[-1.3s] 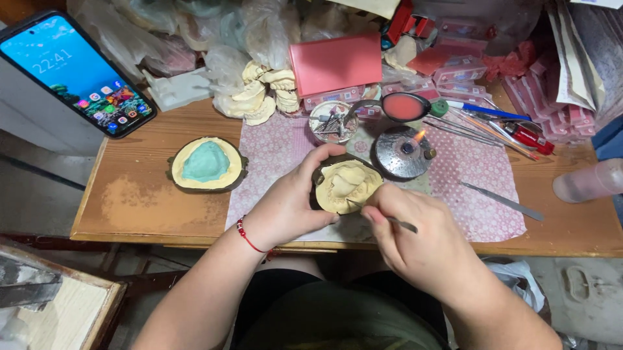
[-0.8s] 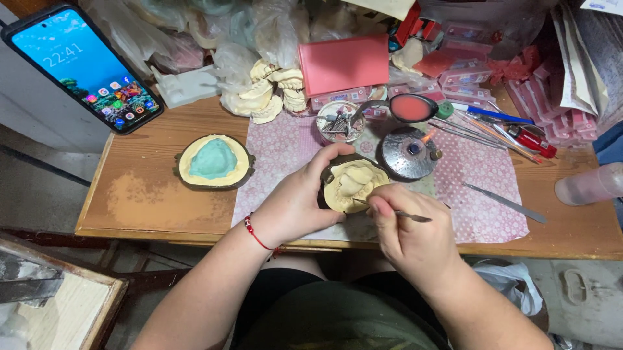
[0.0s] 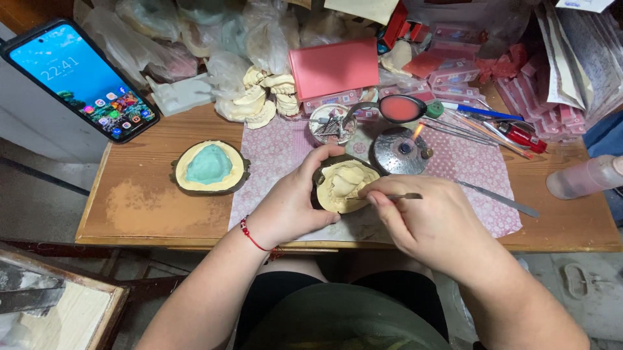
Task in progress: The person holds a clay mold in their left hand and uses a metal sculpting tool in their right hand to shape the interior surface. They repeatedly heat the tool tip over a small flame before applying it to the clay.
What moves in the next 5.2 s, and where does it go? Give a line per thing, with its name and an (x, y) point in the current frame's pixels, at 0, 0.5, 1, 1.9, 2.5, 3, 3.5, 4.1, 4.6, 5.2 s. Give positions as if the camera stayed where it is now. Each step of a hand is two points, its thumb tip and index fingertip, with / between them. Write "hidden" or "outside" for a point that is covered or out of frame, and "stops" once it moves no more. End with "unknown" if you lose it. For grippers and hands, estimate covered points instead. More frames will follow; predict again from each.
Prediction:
yellow clay mold in dark metal flask: (347, 186) (348, 187) (348, 187) (348, 184) (346, 185) (345, 184) (320, 159) (339, 174) (346, 185) (345, 184)
thin metal sculpting tool: (385, 196) (395, 202) (413, 217) (423, 226) (499, 235) (498, 190) (497, 161) stops
flat-handled metal scalpel: (498, 198) (498, 198) (498, 198) (498, 198) (498, 198) (498, 198) (501, 206) (514, 226) (461, 251) (386, 236)
left hand: (334, 221)/(341, 152) (339, 221)/(345, 147) (338, 220)/(346, 148) (340, 219)/(343, 145) (340, 219)/(335, 150) (341, 221)/(334, 151) (334, 197)/(291, 131) (338, 211)/(320, 145) (335, 216)/(334, 152) (333, 213)/(335, 150)
right hand: (373, 194)/(368, 197) (381, 194)/(376, 201) (413, 214)/(382, 210) (413, 224)/(394, 218) (538, 332)/(478, 208) (497, 157)/(493, 148) (506, 217)/(492, 198) (499, 226)/(492, 220) (427, 234)/(410, 221) (357, 218)/(364, 225)

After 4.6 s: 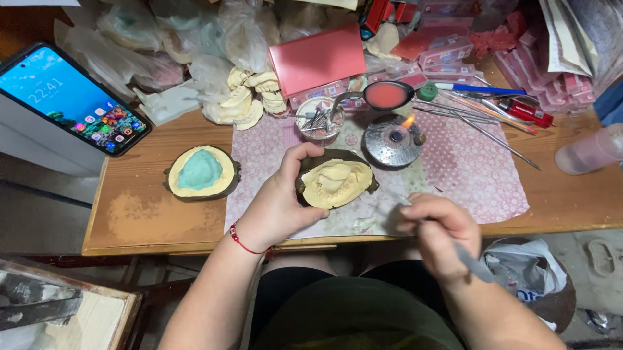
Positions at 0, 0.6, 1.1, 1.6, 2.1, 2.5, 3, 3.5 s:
flat-handled metal scalpel: (453, 245) (372, 232) (369, 232) (371, 232) (375, 230) (380, 229) (391, 235) (389, 228)
right hand: (421, 227)/(404, 215) (348, 216)/(356, 222) (349, 213)/(354, 221) (349, 214)/(357, 220) (352, 215)/(359, 221) (356, 216)/(365, 221) (362, 224)/(373, 230) (361, 214)/(379, 224)

